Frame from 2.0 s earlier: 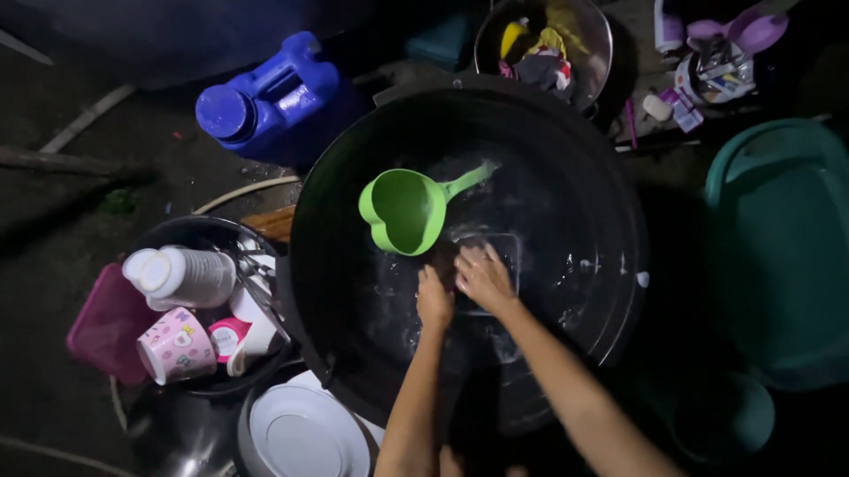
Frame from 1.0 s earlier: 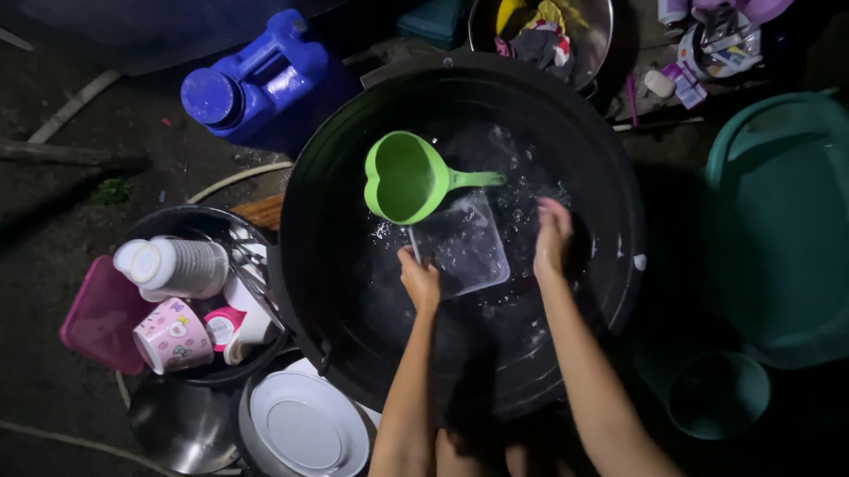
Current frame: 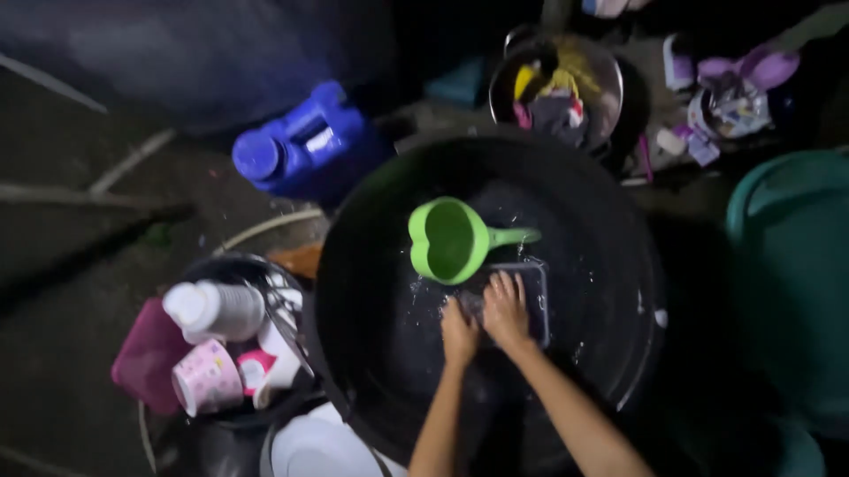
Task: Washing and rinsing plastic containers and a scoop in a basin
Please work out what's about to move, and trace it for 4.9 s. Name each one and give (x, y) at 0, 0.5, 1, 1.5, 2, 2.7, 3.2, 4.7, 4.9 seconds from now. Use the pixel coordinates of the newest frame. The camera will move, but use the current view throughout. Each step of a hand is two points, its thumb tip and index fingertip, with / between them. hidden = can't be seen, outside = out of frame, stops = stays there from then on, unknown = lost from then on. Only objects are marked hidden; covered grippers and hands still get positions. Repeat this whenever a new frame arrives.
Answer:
clear square plastic container: (507, 305) (492, 291) (488, 282) (468, 306) (495, 293) (467, 293) (437, 295) (260, 338) (206, 305)
left hand: (470, 309)/(455, 296) (462, 303)/(461, 313) (460, 301)/(455, 299) (419, 310)/(444, 312) (438, 285)/(446, 290) (470, 292)/(467, 288) (468, 331)/(473, 330) (284, 380)/(281, 370) (238, 338)/(235, 332)
right hand: (478, 302)/(481, 292) (488, 288)/(489, 281) (477, 318)/(452, 297) (492, 331)/(491, 338) (555, 275)/(547, 275) (497, 292)/(485, 280) (504, 296)/(491, 298) (309, 347)/(303, 306) (250, 332)/(239, 301)

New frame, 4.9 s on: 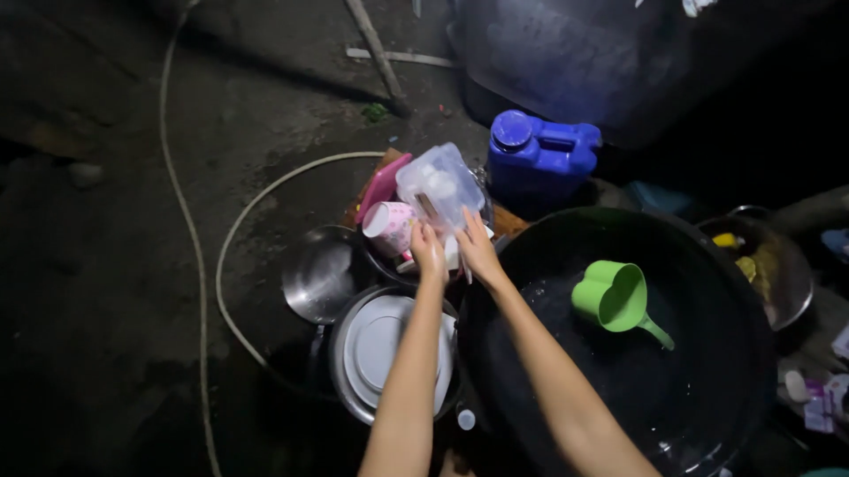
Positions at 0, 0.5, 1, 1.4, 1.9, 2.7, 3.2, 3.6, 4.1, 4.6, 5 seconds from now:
green heart-shaped scoop: (612, 297) (612, 297) (589, 317) (590, 326) (584, 306) (581, 310) (590, 302) (624, 320) (626, 314) (618, 318) (612, 352)
left hand: (428, 224)/(426, 219) (449, 272)/(445, 264) (535, 352)/(534, 342) (545, 344)/(538, 334) (576, 340)/(560, 336) (562, 337)/(543, 311) (566, 333)/(551, 304) (564, 354)/(572, 319) (568, 365)/(567, 339) (560, 380)/(558, 345) (539, 399)/(541, 364)
right hand: (454, 230)/(463, 205) (546, 257)/(555, 244) (604, 343)/(615, 348) (591, 358)/(597, 361) (578, 336)/(579, 351) (560, 328)/(560, 338) (577, 306)/(566, 304) (654, 353)/(641, 334) (662, 343)/(648, 327) (655, 335)/(688, 332) (635, 333)/(660, 326)

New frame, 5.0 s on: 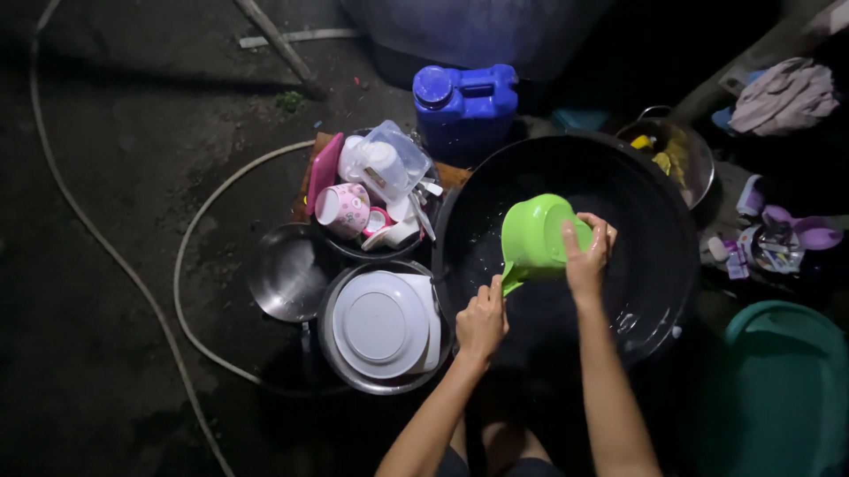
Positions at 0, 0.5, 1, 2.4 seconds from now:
green heart-shaped scoop: (544, 237) (463, 253) (327, 219) (319, 219)
left hand: (504, 302)/(497, 273) (465, 324)/(462, 311) (376, 257)/(361, 253) (488, 320)/(504, 284)
right hand: (563, 224)/(581, 212) (518, 284)/(520, 265) (401, 284)/(393, 276) (539, 286)/(524, 271)

